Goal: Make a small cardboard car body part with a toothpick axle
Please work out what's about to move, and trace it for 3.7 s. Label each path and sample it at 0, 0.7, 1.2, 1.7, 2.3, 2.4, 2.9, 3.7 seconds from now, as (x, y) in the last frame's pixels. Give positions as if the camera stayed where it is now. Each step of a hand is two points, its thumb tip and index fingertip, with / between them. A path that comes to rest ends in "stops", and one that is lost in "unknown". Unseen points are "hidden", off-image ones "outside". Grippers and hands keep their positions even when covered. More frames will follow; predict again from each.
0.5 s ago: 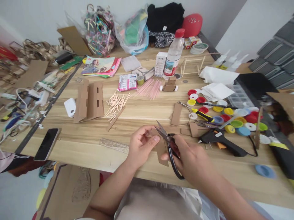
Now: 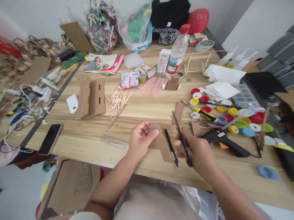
black-handled scissors: (182, 139) (182, 145) (176, 151) stops
brown cardboard piece: (161, 142) (142, 128) (149, 132) (142, 129) (143, 127) (143, 127) (148, 127) (148, 127)
black pen: (171, 147) (171, 147) (171, 147) (171, 147) (183, 150) (179, 149) (167, 132) (168, 128)
left hand: (161, 128)/(154, 125) (132, 123)/(127, 120) (140, 128)/(133, 127) (137, 128)/(131, 127) (127, 144)/(131, 135) (132, 145)/(136, 134) (148, 147)/(145, 129) (149, 148)/(145, 129)
right hand: (170, 138)/(175, 147) (181, 145)/(187, 153) (154, 134)/(156, 136) (169, 134)/(167, 132) (171, 140)/(171, 136) (168, 139)/(172, 134) (150, 124)/(154, 131) (151, 125)/(157, 129)

